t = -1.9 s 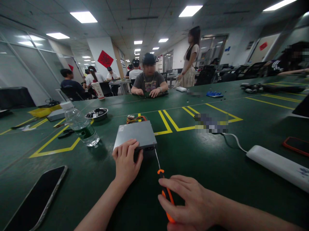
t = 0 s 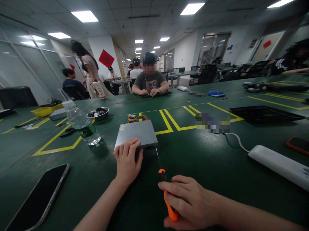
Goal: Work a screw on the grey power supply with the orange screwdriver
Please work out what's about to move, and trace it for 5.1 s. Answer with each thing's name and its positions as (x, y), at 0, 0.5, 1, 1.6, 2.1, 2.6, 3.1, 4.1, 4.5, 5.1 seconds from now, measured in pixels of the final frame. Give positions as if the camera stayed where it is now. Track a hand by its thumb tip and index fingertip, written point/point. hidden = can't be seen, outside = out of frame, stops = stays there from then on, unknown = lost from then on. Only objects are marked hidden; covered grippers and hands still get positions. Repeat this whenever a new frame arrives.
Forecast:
orange and black screwdriver: (164, 178) (161, 175) (163, 177) (156, 176) (151, 178) (148, 184) (151, 181) (149, 182) (148, 182) (147, 182)
right hand: (170, 227)/(165, 202) (168, 222)/(161, 200) (171, 224)/(167, 202) (165, 221)/(161, 199) (155, 226)/(148, 205) (158, 215)/(147, 205) (159, 211)/(150, 205) outside/(150, 205) outside/(149, 207) (154, 227)/(147, 207)

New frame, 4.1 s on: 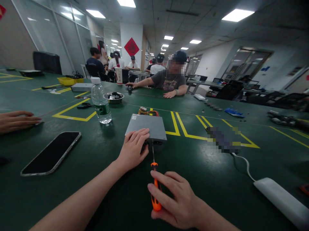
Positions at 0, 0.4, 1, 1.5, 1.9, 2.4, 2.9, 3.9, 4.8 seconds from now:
right hand: (156, 216)/(151, 190) (156, 215)/(150, 192) (152, 209)/(148, 191) (151, 206)/(148, 193) (152, 210)/(147, 192) (151, 208)/(146, 194) (149, 208)/(145, 194) (158, 188)/(159, 177) (156, 170)/(148, 173)

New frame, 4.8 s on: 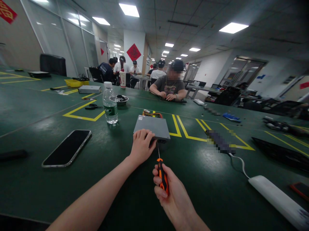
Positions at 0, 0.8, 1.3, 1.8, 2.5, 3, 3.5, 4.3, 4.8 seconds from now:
orange and black screwdriver: (161, 166) (173, 169) (173, 170) (173, 170) (174, 165) (177, 165) (178, 166) (177, 163) (177, 163)
right hand: (163, 165)/(156, 167) (174, 168)/(169, 171) (174, 168)/(170, 171) (173, 168)/(169, 172) (170, 180)/(170, 168) (175, 180)/(176, 166) (178, 181)/(178, 167) (177, 181)/(176, 169) (179, 180)/(178, 168)

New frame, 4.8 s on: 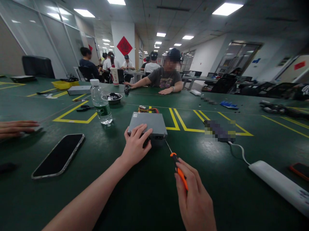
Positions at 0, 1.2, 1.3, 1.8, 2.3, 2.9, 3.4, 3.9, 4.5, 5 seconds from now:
orange and black screwdriver: (175, 160) (178, 166) (175, 167) (177, 166) (178, 165) (180, 165) (179, 167) (168, 165) (165, 166) (168, 164)
right hand: (178, 179)/(176, 165) (177, 186)/(177, 171) (176, 187)/(175, 171) (179, 187)/(178, 172) (180, 186)/(179, 171) (184, 185)/(183, 171) (181, 187)/(182, 172) (173, 183)/(171, 170) (167, 186)/(165, 172) (169, 183)/(167, 167)

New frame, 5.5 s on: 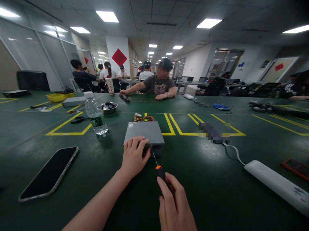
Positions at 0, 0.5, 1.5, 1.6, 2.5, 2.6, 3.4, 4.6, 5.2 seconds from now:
right hand: (164, 194)/(161, 177) (161, 196)/(153, 180) (167, 191)/(164, 177) (165, 192)/(165, 177) (162, 195)/(159, 180) (161, 193)/(161, 178) (157, 174)/(159, 179) (155, 167)/(151, 175) (162, 171)/(159, 179)

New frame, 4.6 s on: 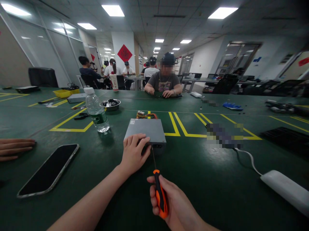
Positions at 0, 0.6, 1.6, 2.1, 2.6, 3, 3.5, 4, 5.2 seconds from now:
orange and black screwdriver: (157, 178) (166, 181) (168, 179) (168, 178) (168, 178) (168, 178) (167, 174) (166, 172) (163, 170)
right hand: (156, 173)/(150, 180) (164, 177)/(160, 185) (165, 175)/(165, 181) (166, 175)/(164, 181) (166, 175)/(163, 182) (166, 174)/(163, 181) (163, 174)/(165, 181) (164, 182)/(164, 175) (168, 208)/(160, 189)

